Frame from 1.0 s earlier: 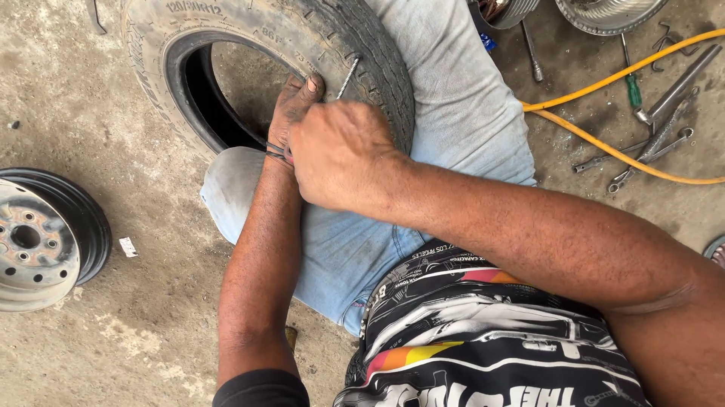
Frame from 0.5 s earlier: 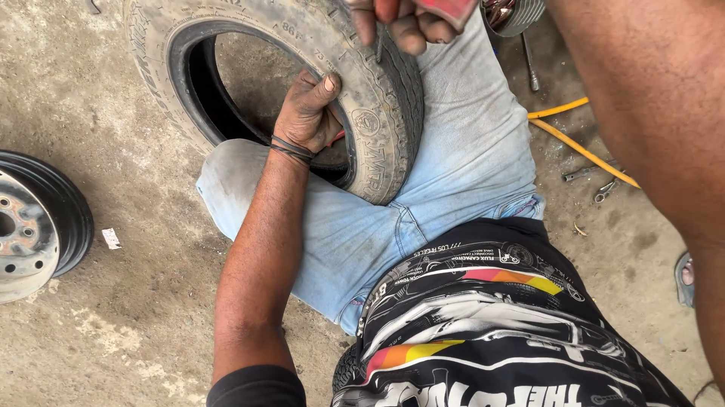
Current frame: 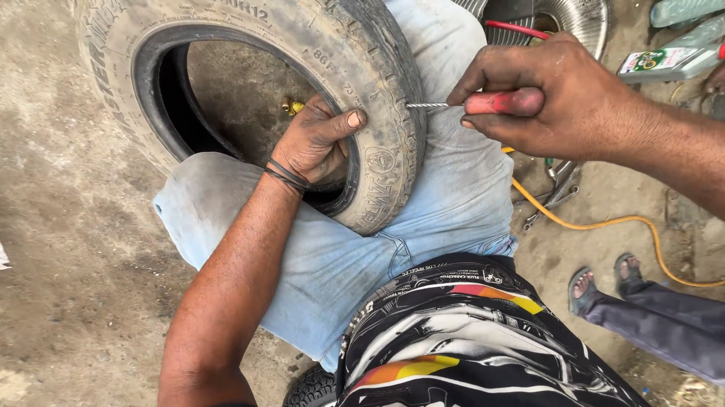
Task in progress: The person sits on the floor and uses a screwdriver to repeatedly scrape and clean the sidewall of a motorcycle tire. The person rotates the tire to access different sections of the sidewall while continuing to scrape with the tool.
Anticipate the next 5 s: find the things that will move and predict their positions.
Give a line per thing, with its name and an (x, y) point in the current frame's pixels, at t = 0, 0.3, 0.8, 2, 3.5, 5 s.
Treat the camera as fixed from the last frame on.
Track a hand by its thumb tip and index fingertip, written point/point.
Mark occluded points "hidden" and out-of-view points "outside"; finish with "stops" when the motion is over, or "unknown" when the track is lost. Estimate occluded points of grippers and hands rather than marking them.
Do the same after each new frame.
worn rubber tire: (334, 77) (334, 72) (384, 136) (338, 94) (336, 90) (336, 107)
red-handled screwdriver: (476, 104) (460, 105) (315, 84) (388, 183) (372, 167) (479, 138)
left hand: (356, 117)/(370, 93) (360, 116)/(375, 91) (360, 125)/(372, 97) (338, 120)/(357, 100) (343, 117)/(359, 101) (326, 124)/(342, 110)
right hand: (479, 125)/(467, 98) (454, 111)/(453, 94) (357, 89)/(349, 85) (396, 190)/(394, 175) (342, 192)/(366, 185) (438, 150)/(473, 144)

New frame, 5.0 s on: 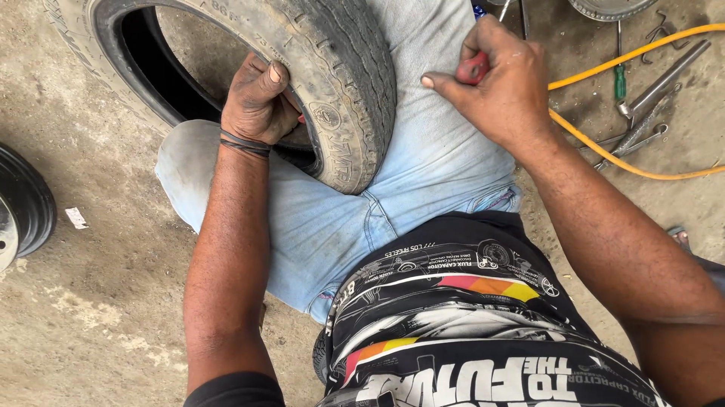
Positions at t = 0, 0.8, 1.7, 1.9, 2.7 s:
worn rubber tire: (289, 45) (282, 49) (277, 36) (276, 32) (273, 31)
red-handled screwdriver: (480, 59) (454, 96) (420, 41) (403, 42) (333, 105)
left hand: (276, 69)/(302, 47) (289, 84)/(307, 45) (301, 74)/(321, 35) (302, 73)/(323, 29) (285, 70)/(308, 32)
right hand: (430, 81)/(472, 69) (451, 136)/(422, 52) (425, 67)/(388, 42) (406, 68)/(371, 33) (334, 170)/(331, 99)

